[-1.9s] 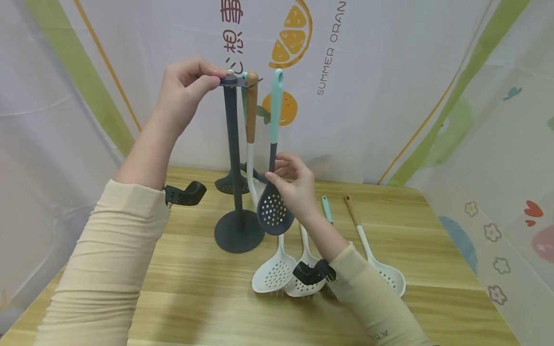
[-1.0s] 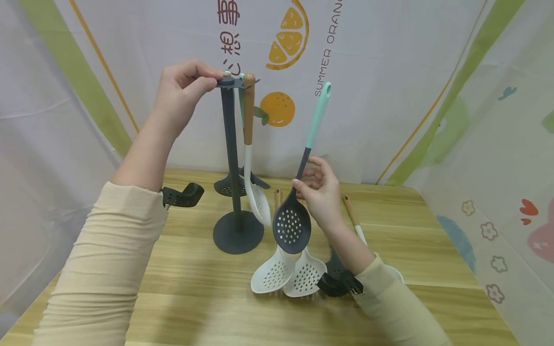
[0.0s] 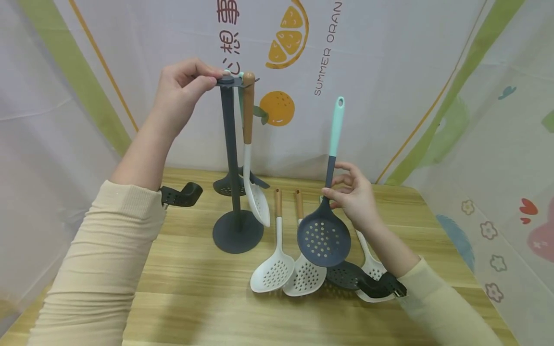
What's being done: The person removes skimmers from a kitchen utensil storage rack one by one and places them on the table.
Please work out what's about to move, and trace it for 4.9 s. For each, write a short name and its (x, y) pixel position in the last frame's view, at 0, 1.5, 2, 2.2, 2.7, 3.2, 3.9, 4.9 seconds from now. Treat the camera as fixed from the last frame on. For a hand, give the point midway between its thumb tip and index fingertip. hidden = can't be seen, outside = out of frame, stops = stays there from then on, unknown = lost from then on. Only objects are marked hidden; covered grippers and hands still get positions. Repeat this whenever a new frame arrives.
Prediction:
gray skimmer with mint handle: (327, 192) (404, 214) (419, 227) (419, 230) (415, 238) (409, 253) (403, 252) (398, 251)
right hand: (324, 177) (399, 195) (413, 210) (415, 214) (410, 224) (403, 238) (397, 238) (393, 238)

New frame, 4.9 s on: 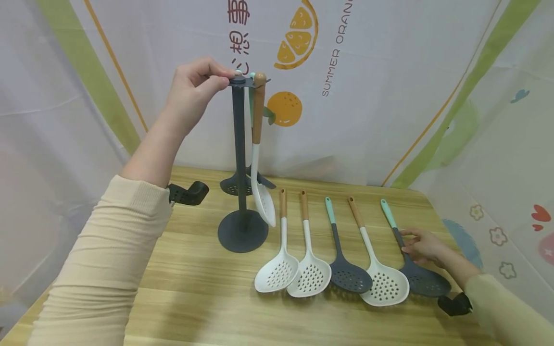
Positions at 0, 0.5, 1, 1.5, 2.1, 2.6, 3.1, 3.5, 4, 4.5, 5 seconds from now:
left hand: (226, 79) (225, 79) (225, 79) (224, 79) (224, 80) (225, 80) (225, 79) (222, 78) (204, 70) (180, 78) (186, 105)
right hand: (399, 242) (399, 246) (400, 246) (400, 245) (394, 223) (383, 206) (368, 185) (359, 165) (337, 138) (299, 99) (257, 75)

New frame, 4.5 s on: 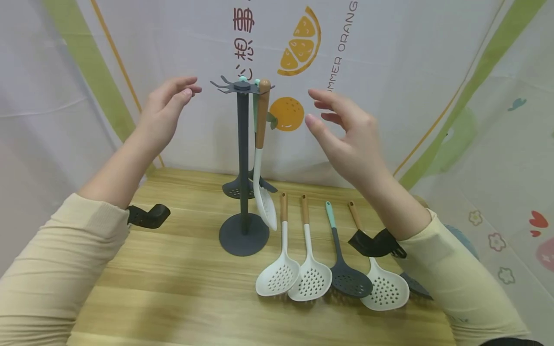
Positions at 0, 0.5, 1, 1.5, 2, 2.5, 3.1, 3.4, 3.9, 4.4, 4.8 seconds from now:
gray skimmer with mint handle: (234, 185) (234, 185) (234, 185) (234, 185) (234, 185) (234, 185) (240, 155) (238, 157) (234, 161) (232, 163) (230, 165)
left hand: (188, 83) (192, 109) (203, 130) (211, 139) (218, 146) (222, 146) (232, 154) (233, 157) (232, 161) (228, 162) (227, 163)
right hand: (304, 106) (264, 83) (232, 83) (221, 94) (239, 91) (242, 88) (251, 86) (255, 85) (259, 86) (235, 96) (242, 94)

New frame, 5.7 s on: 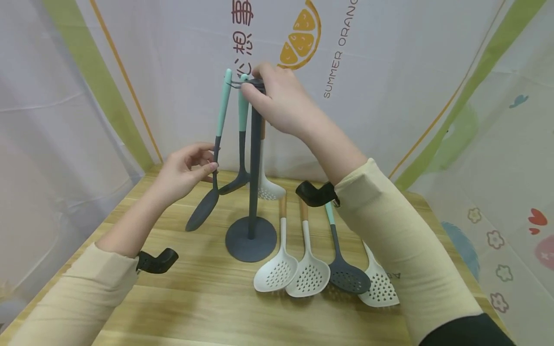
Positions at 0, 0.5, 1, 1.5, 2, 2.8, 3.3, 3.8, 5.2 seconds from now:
gray skimmer with mint handle: (216, 161) (205, 163) (199, 176) (197, 189) (200, 198) (204, 214) (207, 220) (207, 227) (212, 230)
left hand: (213, 157) (202, 159) (196, 168) (195, 178) (197, 187) (203, 201) (207, 209) (209, 212) (210, 221)
right hand: (245, 80) (254, 77) (253, 80) (253, 85) (254, 87) (255, 85) (253, 86) (249, 85) (246, 83)

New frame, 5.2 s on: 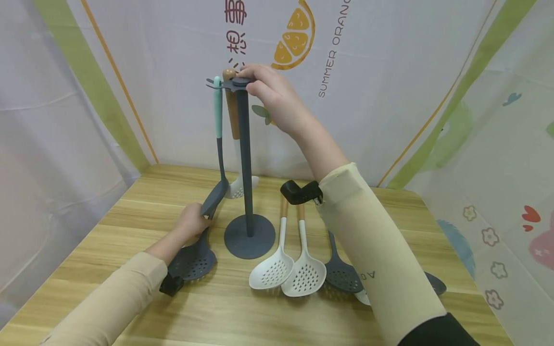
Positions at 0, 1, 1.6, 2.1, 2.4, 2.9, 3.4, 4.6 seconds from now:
left hand: (205, 222) (201, 226) (203, 226) (200, 227) (200, 227) (198, 215) (197, 188) (221, 164)

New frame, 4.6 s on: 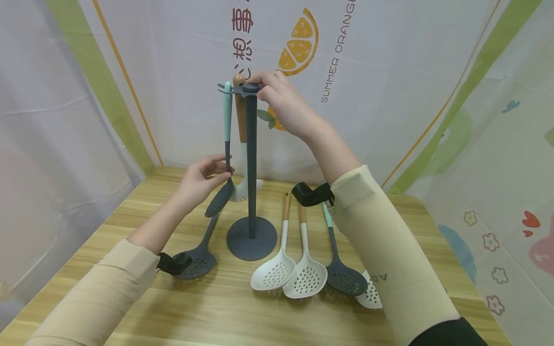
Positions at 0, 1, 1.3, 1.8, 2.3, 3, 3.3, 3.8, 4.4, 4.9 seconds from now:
gray skimmer with mint handle: (228, 160) (224, 166) (218, 168) (205, 163) (191, 168) (177, 184) (173, 191) (171, 202) (170, 211) (171, 220)
left hand: (226, 166) (221, 171) (215, 171) (202, 168) (187, 168) (175, 180) (171, 186) (171, 195) (169, 205) (171, 215)
right hand: (249, 90) (255, 93) (256, 91) (251, 88) (250, 89) (235, 93) (232, 93) (238, 90) stops

